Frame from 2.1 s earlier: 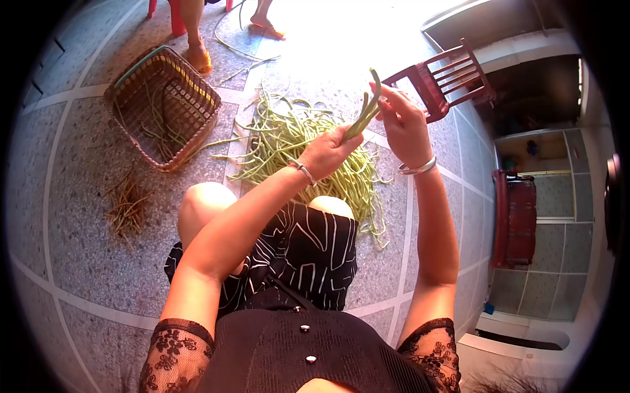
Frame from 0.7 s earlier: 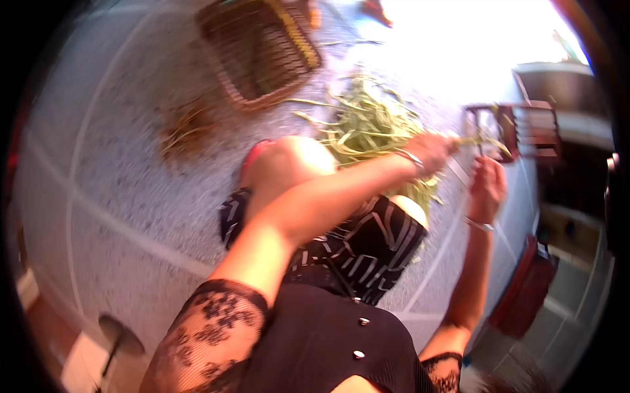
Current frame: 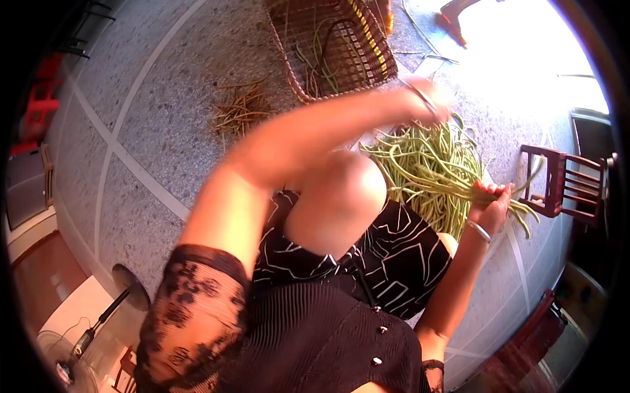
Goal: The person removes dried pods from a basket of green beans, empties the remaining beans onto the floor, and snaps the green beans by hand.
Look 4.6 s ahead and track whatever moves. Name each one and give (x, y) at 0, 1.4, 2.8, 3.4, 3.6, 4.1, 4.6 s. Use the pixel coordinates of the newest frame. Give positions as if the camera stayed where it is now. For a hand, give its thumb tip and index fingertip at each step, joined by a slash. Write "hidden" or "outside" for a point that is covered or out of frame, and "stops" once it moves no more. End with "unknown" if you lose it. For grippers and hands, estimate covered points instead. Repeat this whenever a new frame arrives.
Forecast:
bunch of long green beans: (471, 194) (468, 183) (497, 204) (506, 202) (505, 198) (508, 201) (510, 204)
left hand: (442, 116)/(434, 112) (314, 83)/(311, 82) (531, 177)/(526, 177) (516, 192)/(516, 186) (513, 201)/(517, 191) (512, 179)/(511, 173) (515, 187)/(516, 179)
right hand: (510, 188)/(500, 189) (506, 176)/(495, 179) (497, 185)/(483, 178) (499, 185)/(491, 179) (495, 185)/(496, 177) (505, 189)/(504, 184) (508, 193)/(501, 187)

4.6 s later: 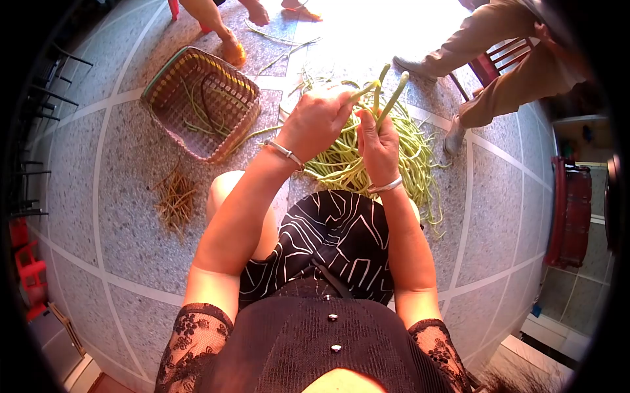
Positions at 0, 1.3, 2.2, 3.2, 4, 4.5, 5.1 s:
bunch of long green beans: (374, 120) (356, 124) (368, 125) (357, 123) (376, 123) (372, 123) (370, 119)
left hand: (355, 103)/(356, 95) (349, 86)/(357, 87) (365, 108)/(376, 108) (364, 97)/(376, 102) (381, 134)/(378, 121) (373, 132)/(369, 119) (378, 132)/(370, 121)
right hand: (366, 113)/(358, 113) (347, 126)/(344, 114) (370, 113)/(349, 128) (344, 130)/(342, 127) (392, 120)/(381, 107) (392, 123)/(393, 120) (401, 113)/(393, 117)

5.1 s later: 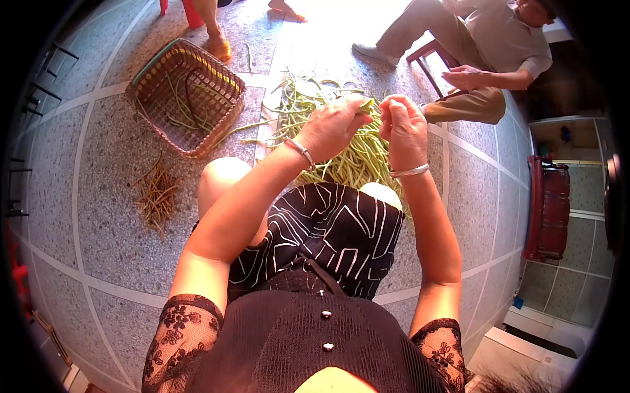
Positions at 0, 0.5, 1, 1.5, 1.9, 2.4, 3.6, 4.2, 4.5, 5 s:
bunch of long green beans: (360, 108) (359, 107) (361, 109) (361, 112) (370, 120) (361, 113) (402, 114) (426, 133) (428, 133) (430, 122)
left hand: (368, 119)/(360, 110) (368, 119)/(364, 112) (367, 122)/(366, 112) (361, 123)/(363, 115) (373, 135)/(376, 124) (375, 132)/(370, 113) (360, 127)/(357, 131) (348, 119)/(352, 119) (341, 118)/(349, 118) (336, 105)/(345, 105)
right hand: (389, 103)/(381, 106) (383, 109)/(380, 102) (377, 117)/(379, 114) (374, 115)/(377, 113) (384, 112)/(381, 116) (383, 124)/(377, 132) (453, 93)/(439, 93) (480, 130)/(471, 127) (484, 130)/(475, 127) (488, 118)/(477, 115)

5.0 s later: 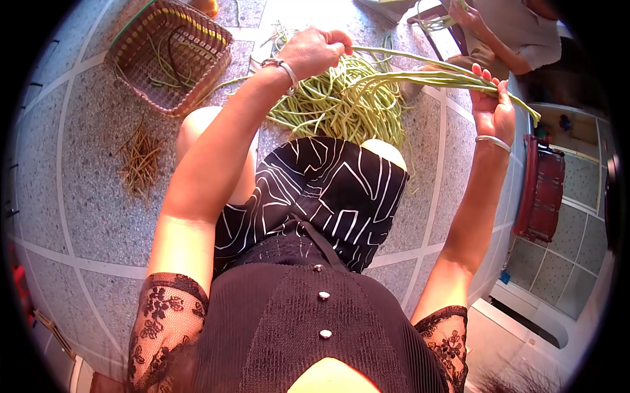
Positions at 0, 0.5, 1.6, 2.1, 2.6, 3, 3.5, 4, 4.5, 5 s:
bunch of long green beans: (443, 77) (464, 49) (470, 54) (476, 49) (482, 46) (479, 35) (477, 39) (496, 56) (508, 67) (440, 62)
left hand: (337, 49)/(348, 50) (361, 84)/(362, 87) (353, 77)/(365, 75) (340, 101)/(335, 100) (350, 95)/(354, 67) (366, 83)/(368, 74) (364, 81)/(367, 81) (353, 85)/(361, 84) (329, 88)/(329, 87) (366, 73)/(355, 37)
right hand: (504, 84)/(493, 79) (533, 74)/(523, 67) (539, 85)/(529, 76) (549, 86)/(540, 77) (555, 84)/(546, 72) (554, 78)/(544, 59) (558, 91)/(549, 75) (560, 100)/(549, 81) (556, 96)/(548, 89) (490, 54)/(479, 51)

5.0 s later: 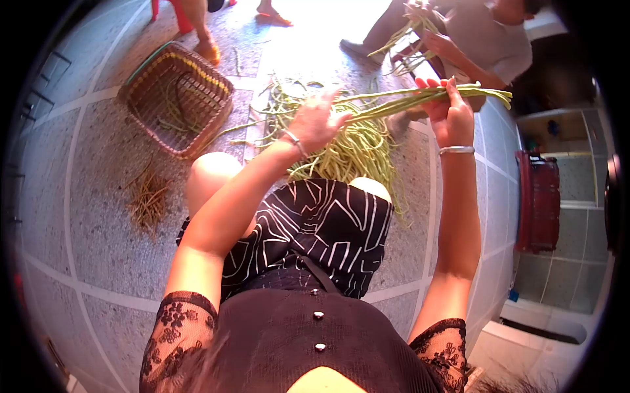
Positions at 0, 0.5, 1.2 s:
bunch of long green beans: (408, 99) (339, 74) (169, 97)
left hand: (347, 118)/(336, 87) (329, 85)/(327, 83) (169, 96)/(174, 92)
right hand: (451, 82)/(441, 82) (376, 82)/(364, 74) (397, 149)/(390, 148)

